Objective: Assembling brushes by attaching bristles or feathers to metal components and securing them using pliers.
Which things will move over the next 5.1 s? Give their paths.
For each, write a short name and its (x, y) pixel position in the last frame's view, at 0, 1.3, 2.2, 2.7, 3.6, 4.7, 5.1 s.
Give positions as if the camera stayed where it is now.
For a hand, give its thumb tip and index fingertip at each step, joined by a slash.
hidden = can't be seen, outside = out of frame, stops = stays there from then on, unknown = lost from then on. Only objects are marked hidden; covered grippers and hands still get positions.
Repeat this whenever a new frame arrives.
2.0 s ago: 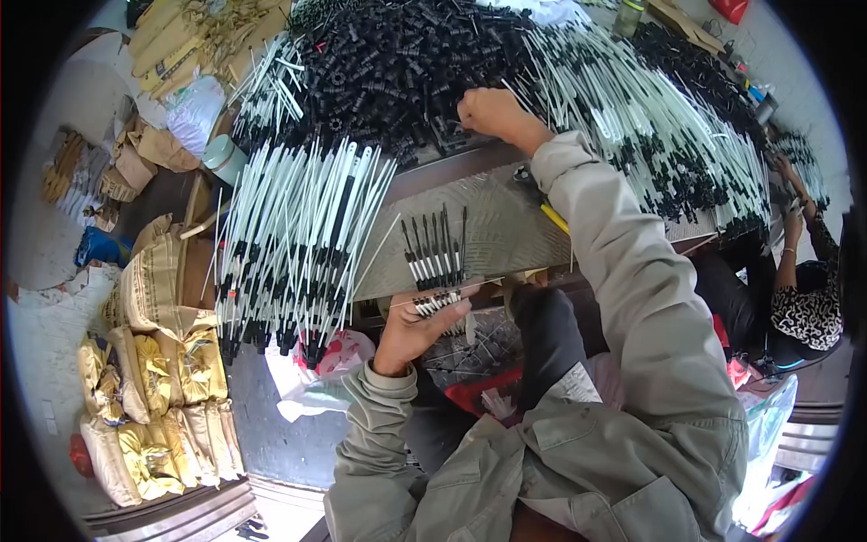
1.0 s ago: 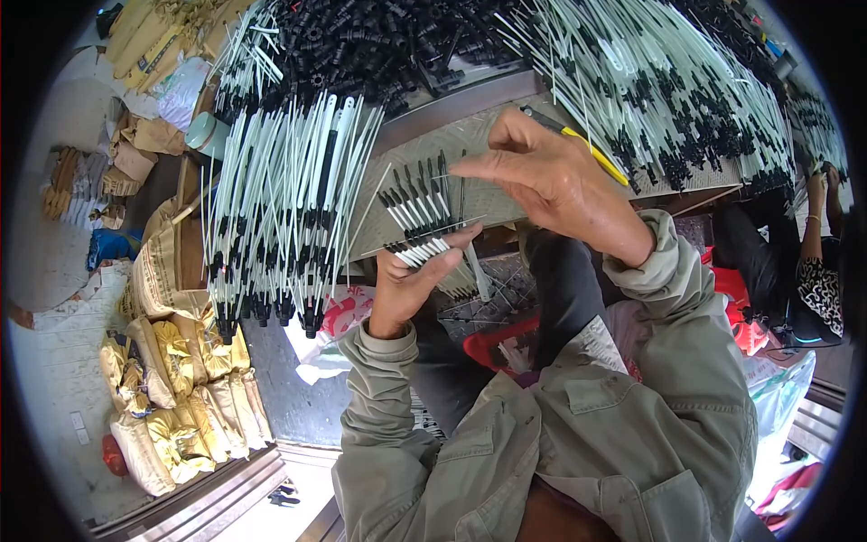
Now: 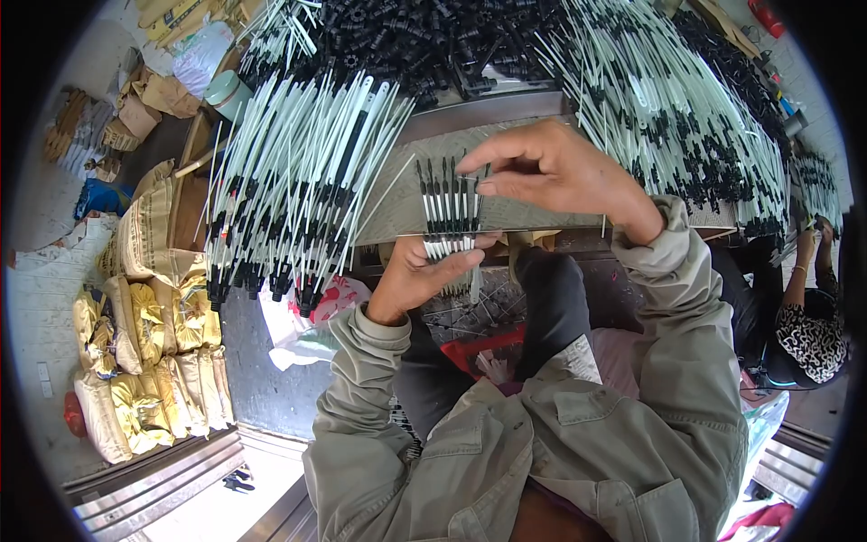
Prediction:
bundle of white and black ribs: (451, 221) (450, 231) (445, 232) (448, 232) (449, 240) (433, 248) (432, 237)
thin metal wire: (467, 178) (445, 184) (445, 183) (454, 190) (447, 194) (431, 188) (425, 187)
left hand: (478, 256)/(488, 235) (478, 262)/(490, 239) (471, 261)/(483, 244) (466, 259)/(433, 199) (472, 260)/(447, 199) (467, 272)/(475, 251) (459, 260)/(457, 239)
right hand: (488, 188)/(475, 173) (463, 187)/(468, 181) (469, 189)/(458, 180) (479, 196)/(467, 190) (464, 206)/(467, 198) (460, 198)/(476, 188) (448, 192)/(430, 183)

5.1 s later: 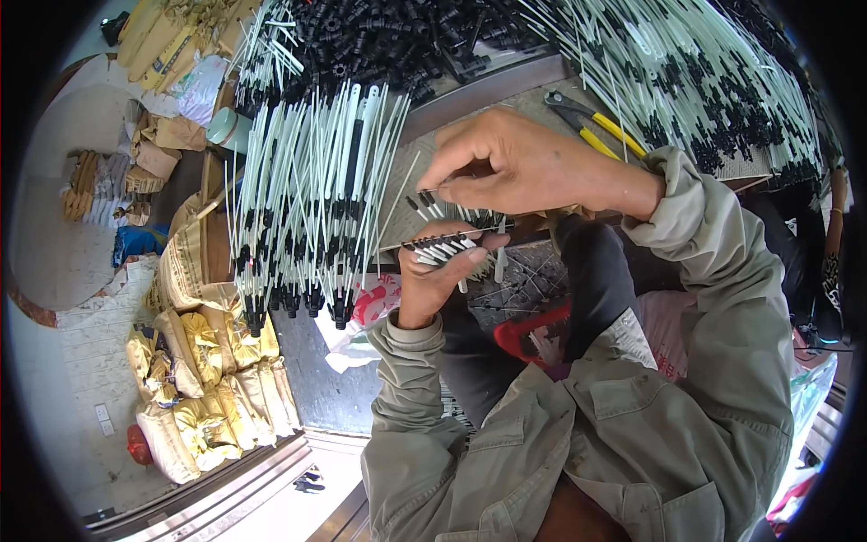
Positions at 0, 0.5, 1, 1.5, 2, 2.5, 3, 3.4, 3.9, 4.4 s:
bundle of white and black ribs: (448, 234) (446, 234) (448, 239) (446, 242) (462, 256) (483, 230) (477, 223) (475, 223) (484, 232) (484, 242)
thin metal wire: (423, 191) (417, 197) (419, 196) (413, 206) (415, 217) (475, 219) (475, 213) (473, 212) (487, 236) hidden
left hand: (480, 254)/(475, 232) (479, 253)/(473, 231) (488, 258)/(495, 235) (480, 265)/(491, 242) (498, 272)/(507, 252) (512, 276)/(524, 252) (508, 274)/(518, 250) (503, 274)/(515, 249) (487, 291)/(519, 267) (497, 319)/(503, 267)
right hand: (447, 192)/(427, 186) (449, 201)/(434, 193) (441, 205)/(437, 192) (433, 217)/(435, 201) (430, 227)/(455, 205) (515, 211)/(485, 171) (533, 197)/(496, 173) (518, 185)/(517, 175) (491, 226)/(450, 181) (480, 205)/(446, 169)

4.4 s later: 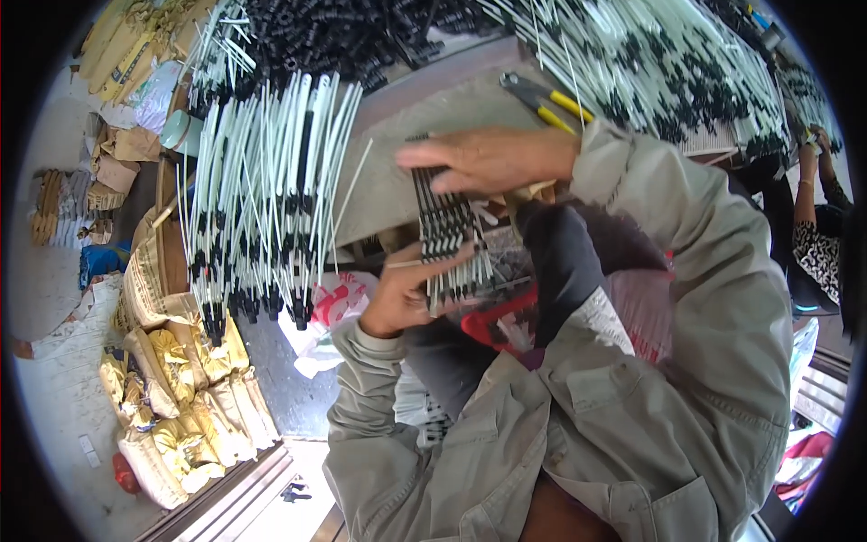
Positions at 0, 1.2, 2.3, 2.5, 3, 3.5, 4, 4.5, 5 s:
bundle of white and black ribs: (446, 228) (465, 220) (463, 222) (462, 223) (466, 227) (473, 224) (474, 224) (458, 194) (471, 237)
thin metal wire: hidden (485, 248) (488, 247) (484, 248) (493, 248) (503, 240) (503, 248) hidden hidden
left hand: (465, 306)/(466, 252) (454, 261)/(468, 178) (446, 261)/(465, 177) (458, 254)/(467, 176) (452, 257)/(468, 177) (462, 259)/(479, 179) (456, 258)/(478, 179) (477, 237)/(482, 191) (494, 249)/(473, 203)
right hand: (439, 189)/(403, 155) (460, 30)/(463, 31) (485, 128)/(470, 124) (481, 126)/(464, 122) (463, 127)/(459, 120) (460, 126)/(446, 114) (465, 123)/(451, 111) (482, 260)/(462, 229) (460, 223)/(464, 205)

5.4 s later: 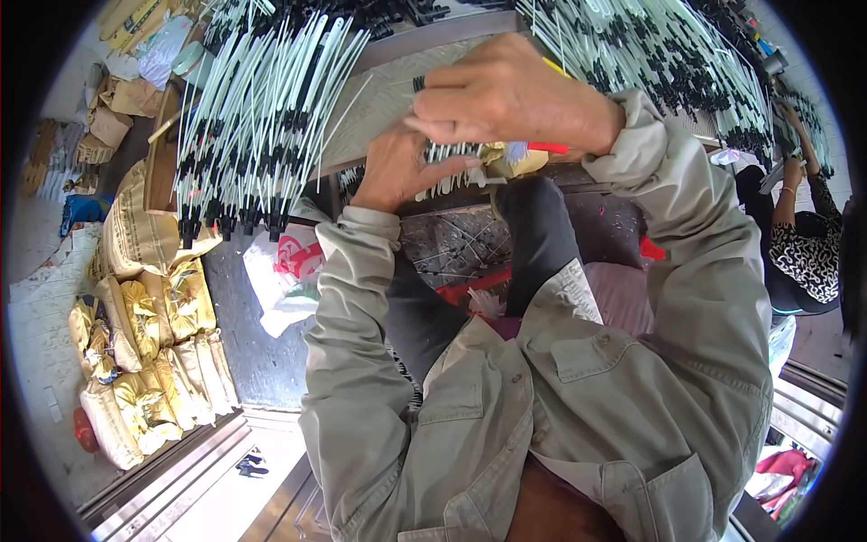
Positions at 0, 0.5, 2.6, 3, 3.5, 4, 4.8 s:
bundle of white and black ribs: (450, 153) (458, 142) (560, 240) (577, 243) (550, 254) (544, 247) (538, 250)
black plastic hub: hidden hidden (410, 6) (463, 14) (495, 213) (488, 211) (485, 211)
left hand: (475, 169)/(444, 129) (475, 173)/(455, 126) (424, 20)/(423, 6) (448, 9)/(442, 23) (475, 196)/(485, 197) (463, 197)/(479, 188) (462, 203)/(479, 192)
right hand: (438, 125)/(445, 106) (450, 181)/(457, 99) (547, 233)/(534, 225) (562, 244)/(549, 233) (535, 256)/(515, 235) (526, 247)/(508, 230) (522, 253)/(504, 236)

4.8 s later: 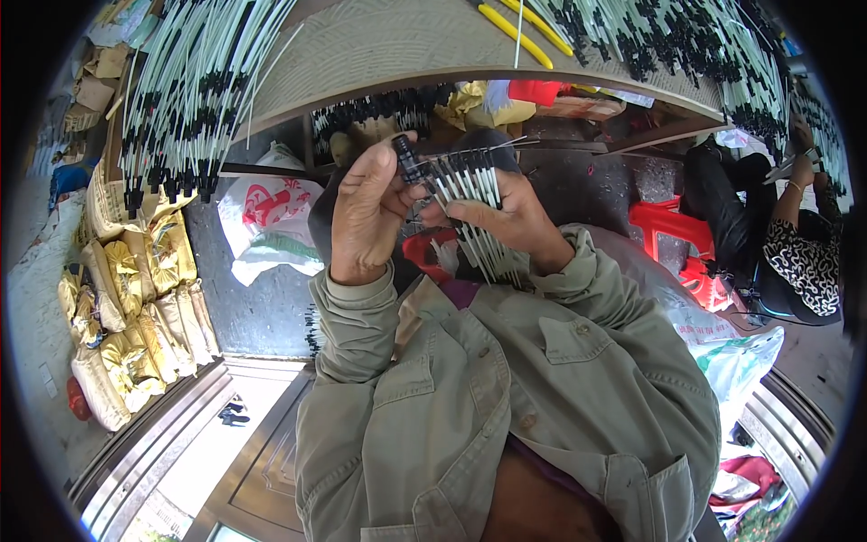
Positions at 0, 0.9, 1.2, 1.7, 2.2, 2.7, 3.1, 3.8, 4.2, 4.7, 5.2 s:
bundle of white and black ribs: (474, 206) (479, 209) (477, 213) (481, 218) (473, 230) (470, 217) (466, 223) (472, 241) (465, 244) (479, 258) (518, 260)
black plastic hub: (408, 160) (423, 167) (424, 168) (424, 170) (418, 176) (417, 185) (414, 197) (414, 226) (406, 233) (431, 253) (478, 265)
left hand: (378, 152)/(407, 138) (433, 197)/(410, 148) (429, 202)/(408, 152) (436, 194)/(415, 153) (423, 196)/(416, 162) (418, 202)/(411, 168) (407, 215)/(410, 175) (405, 246)/(409, 201) (394, 252)/(406, 210) (417, 264)/(438, 227) (460, 278)/(489, 217)
right hand: (452, 208)/(434, 188) (456, 219)/(451, 195) (452, 225)/(447, 195) (461, 215)/(456, 181) (497, 171)/(484, 166) (452, 216)/(445, 182) (457, 228)/(447, 193) (465, 237)/(443, 210) (457, 240)/(459, 222) (463, 272)/(447, 237) (500, 293)/(487, 258)

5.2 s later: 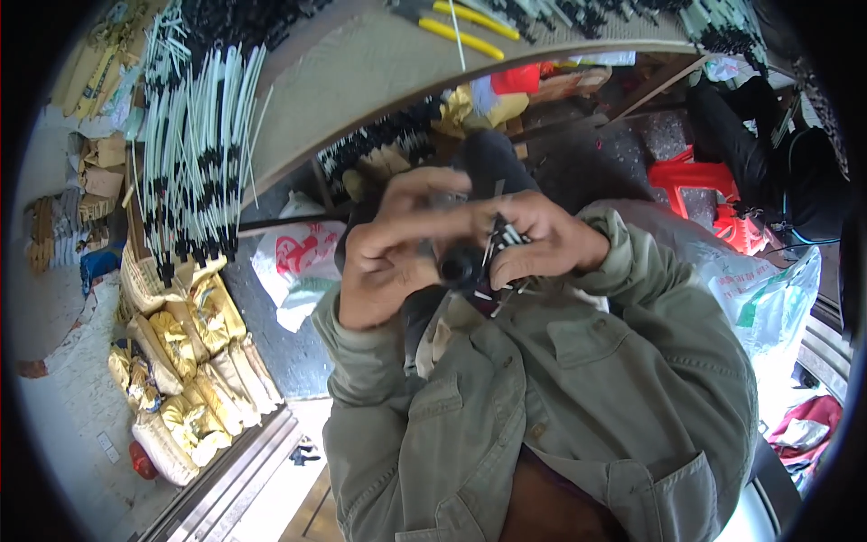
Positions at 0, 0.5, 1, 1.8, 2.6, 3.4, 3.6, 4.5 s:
bundle of white and black ribs: (501, 251) (449, 233) (441, 228) (428, 224) (448, 229) (428, 240) (429, 241) (435, 245)
black plastic hub: (459, 266) (388, 224) (377, 223) (380, 216) (397, 223) (359, 235) (358, 233) (373, 248)
left hand: (441, 281)/(461, 218) (405, 244)/(393, 205) (391, 236)/(378, 208) (396, 231)/(368, 205) (413, 239)/(388, 207) (367, 242)/(362, 213) (365, 245)/(364, 214) (375, 264)/(379, 219)
right hand: (488, 287)/(473, 257) (430, 259)/(448, 220) (429, 235)/(439, 206) (421, 230)/(420, 206) (431, 233)/(415, 198) (427, 237)/(406, 211) (425, 225)/(395, 205) (435, 241)/(428, 232)

